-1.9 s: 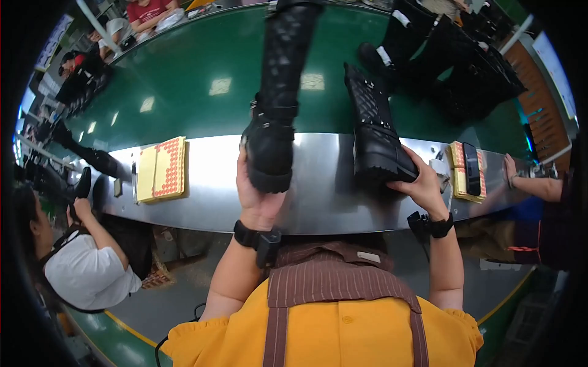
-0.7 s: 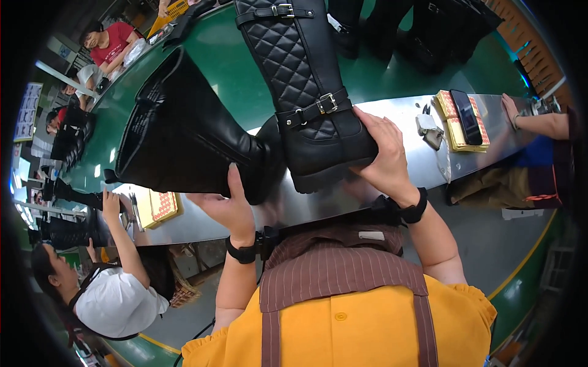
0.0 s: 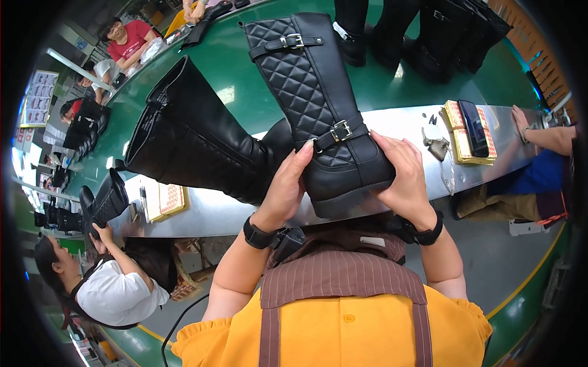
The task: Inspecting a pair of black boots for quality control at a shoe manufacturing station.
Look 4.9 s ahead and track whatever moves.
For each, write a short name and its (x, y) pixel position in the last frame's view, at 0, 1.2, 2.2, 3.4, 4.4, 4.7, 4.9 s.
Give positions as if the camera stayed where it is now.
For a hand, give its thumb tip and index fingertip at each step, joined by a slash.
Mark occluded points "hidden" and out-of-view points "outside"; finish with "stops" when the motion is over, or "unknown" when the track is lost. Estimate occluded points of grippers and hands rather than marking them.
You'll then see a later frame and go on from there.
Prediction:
black quilted boot (left foot): (207, 142) (210, 138) (261, 150) (322, 189) (271, 73) (269, 65) (268, 63)
black quilted boot (right foot): (320, 110) (397, 122) (397, 141) (383, 181) (349, 62) (352, 56) (354, 54)
left hand: (306, 142)/(332, 141) (252, 189)/(225, 164) (284, 162)/(311, 151) (279, 127)/(308, 123) (254, 138)/(277, 125) (258, 140)/(279, 126) (260, 141)/(279, 127)
right hand: (378, 183)/(373, 133) (362, 183)/(366, 162) (391, 169)/(367, 160) (372, 126)/(356, 115) (388, 129)/(369, 126) (386, 132)/(372, 126) (388, 137)/(369, 128)

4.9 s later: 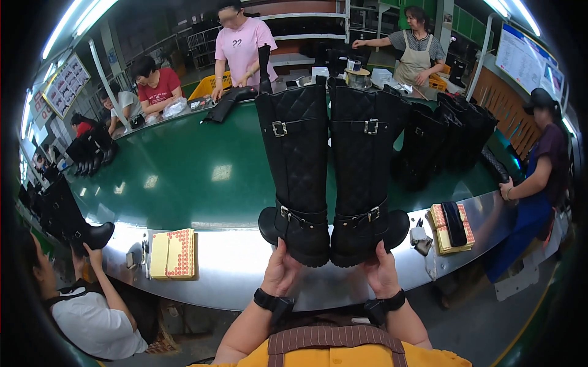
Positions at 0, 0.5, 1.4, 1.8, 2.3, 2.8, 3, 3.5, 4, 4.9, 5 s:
black quilted boot (left foot): (297, 174) (292, 179) (300, 185) (298, 175) (299, 182) (358, 219) (393, 267) (379, 289) (367, 298) (302, 275) (297, 275)
black quilted boot (right foot): (364, 174) (364, 174) (363, 184) (366, 174) (371, 180) (423, 170) (423, 217) (421, 252) (412, 272) (352, 274) (345, 278)
left hand: (280, 238)/(294, 227) (280, 244)/(290, 229) (276, 234)/(291, 227) (277, 238)/(293, 229) (283, 248)/(289, 233) (293, 256)/(315, 242) (311, 252)/(320, 233) (317, 253)/(316, 233) (332, 242)/(317, 225) (293, 209)/(326, 208) (289, 207)/(322, 206)
right hand: (383, 242)/(368, 234) (379, 246)/(375, 233) (384, 234)/(372, 231) (382, 238)/(371, 234) (380, 246)/(373, 235) (385, 251)/(362, 244) (373, 242)/(352, 234) (353, 220)/(338, 210) (356, 214)/(343, 202) (373, 229)/(370, 214) (374, 230)/(373, 214)

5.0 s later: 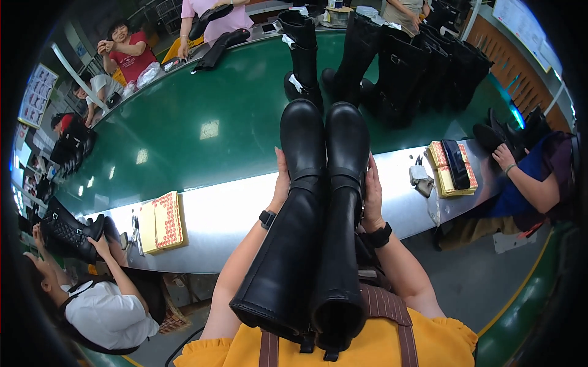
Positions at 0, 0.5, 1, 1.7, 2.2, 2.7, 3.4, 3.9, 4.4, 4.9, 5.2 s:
black quilted boot (left foot): (289, 225) (333, 159) (286, 151) (293, 160) (264, 197) (255, 209) (250, 193) (238, 183) (227, 166) (221, 171) (227, 162)
black quilted boot (right foot): (343, 225) (394, 144) (369, 156) (331, 151) (284, 167) (267, 179) (297, 178) (310, 188) (238, 130) (239, 134) (246, 127)
small red sticker: hidden hidden hidden hidden hidden (467, 164) (370, 188) (333, 190) hidden hidden hidden
left hand: (272, 149)/(309, 144) (293, 165)/(300, 155) (299, 173)/(298, 162) (293, 178)/(254, 158) (226, 187)/(231, 167) (214, 213)/(219, 183) (209, 210)/(212, 183) (213, 218)/(218, 192) (233, 175)/(218, 169) (243, 184)/(192, 177) (246, 188)/(212, 178)
right hand: (371, 167)/(368, 150) (353, 193)/(359, 172) (355, 192)/(352, 176) (458, 167)/(457, 169) (462, 166)/(463, 162) (466, 164)/(467, 163) (379, 184)/(381, 179) (338, 190)/(343, 185) (376, 186)/(382, 182) (362, 200)/(369, 198) (363, 203)/(366, 200)

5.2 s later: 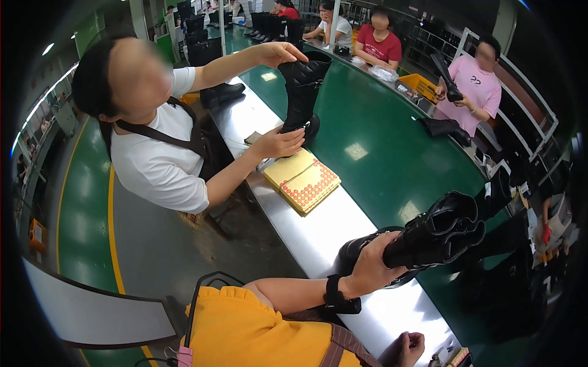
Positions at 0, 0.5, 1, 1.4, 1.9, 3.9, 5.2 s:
black quilted boot (left foot): (421, 240) (422, 248) (421, 243) (424, 248) (419, 245) (421, 252) (460, 129)
black quilted boot (right foot): (455, 243) (457, 254) (457, 252) (458, 255) (453, 254) (456, 263) (475, 129)
left hand: (406, 264)/(403, 234) (409, 266)/(409, 231) (403, 272)/(408, 225) (405, 272)/(408, 234) (406, 267)/(405, 234) (405, 272)/(407, 241) (455, 151)/(446, 143)
right hand: (406, 336)/(407, 337) (406, 335)/(408, 336) (407, 336)/(410, 336) (407, 335)/(410, 336) (408, 335)/(410, 336) (408, 334)/(411, 334) (393, 353)/(396, 355)

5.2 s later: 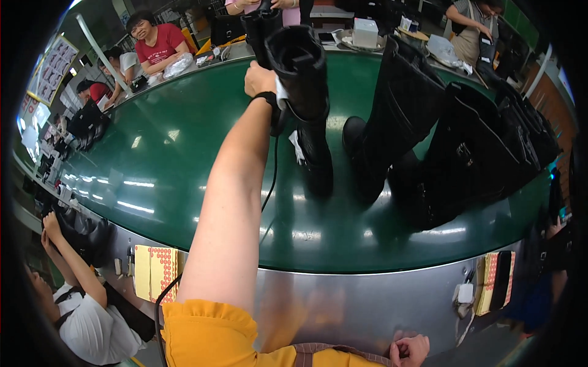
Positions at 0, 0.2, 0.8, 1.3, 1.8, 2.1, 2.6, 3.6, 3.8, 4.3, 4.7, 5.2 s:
black quilted boot (left foot): (260, 41) (252, 49) (243, 72) (243, 72) (243, 72) (243, 72) (243, 72) hidden hidden hidden hidden hidden
black quilted boot (right foot): (276, 23) (275, 27) (279, 71) (279, 71) (279, 71) (279, 71) (279, 71) hidden hidden hidden hidden hidden
pair of black boots with white tags: (349, 119) (349, 119) (349, 119) (282, 118) (200, 149) (204, 149) (152, 211) stops
black buckled boot (left foot): (455, 161) (455, 161) (455, 161) (455, 161) (455, 161) (455, 161) (439, 189) (358, 357) (376, 354) outside outside outside
black buckled boot (right foot): hidden hidden (508, 189) (508, 189) (508, 189) (508, 189) (474, 194) hidden hidden hidden hidden hidden
left hand: (275, 67)/(260, 70) (271, 71)/(251, 72) (389, 167)/(330, 129) (287, 115)/(270, 119) (209, 153)/(194, 151) (219, 174)/(195, 169) (286, 274)/(285, 268) outside/(353, 294) outside/(373, 291) outside/(373, 304) outside/(390, 307) outside/(393, 305)
right hand: (396, 343)/(400, 344) (395, 343)/(399, 346) (392, 340)/(397, 343) (391, 340)/(396, 343) (392, 348)/(398, 344) (517, 242)/(550, 196) (475, 159)/(490, 132) unknown

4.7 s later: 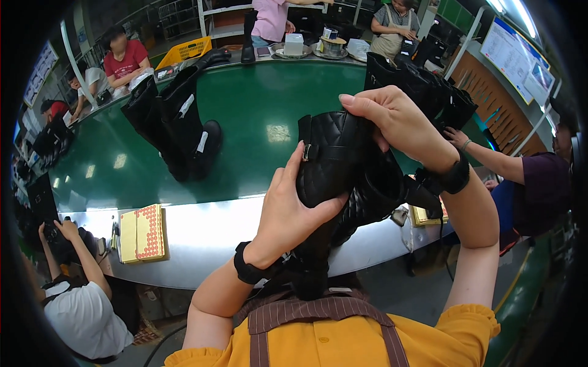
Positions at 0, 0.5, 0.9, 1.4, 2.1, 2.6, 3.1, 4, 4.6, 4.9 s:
black buckled boot (left foot): (323, 193) (322, 195) (319, 193) (268, 182) (262, 185) (259, 193) (247, 196) (270, 180) (235, 192) (238, 190)
black buckled boot (right foot): (372, 193) (372, 193) (372, 193) (372, 193) (386, 193) (396, 183) stops
left hand: (340, 201)/(298, 143) (337, 205)/(304, 152) (330, 200)/(295, 151) (285, 233)/(269, 193) (269, 241)/(230, 202) (280, 269)/(271, 234) (222, 275)/(227, 249) (299, 228)/(190, 210) (291, 242)/(283, 230) (287, 247)/(281, 234)
right hand: (343, 97)/(350, 129) (347, 127)/(348, 140) (389, 89)/(361, 107) (370, 251)/(386, 194) (368, 254)/(378, 243) (286, 189)/(285, 164) (292, 147)/(276, 167) (312, 180)/(304, 162) (293, 234)/(298, 239) (295, 227)/(296, 242)

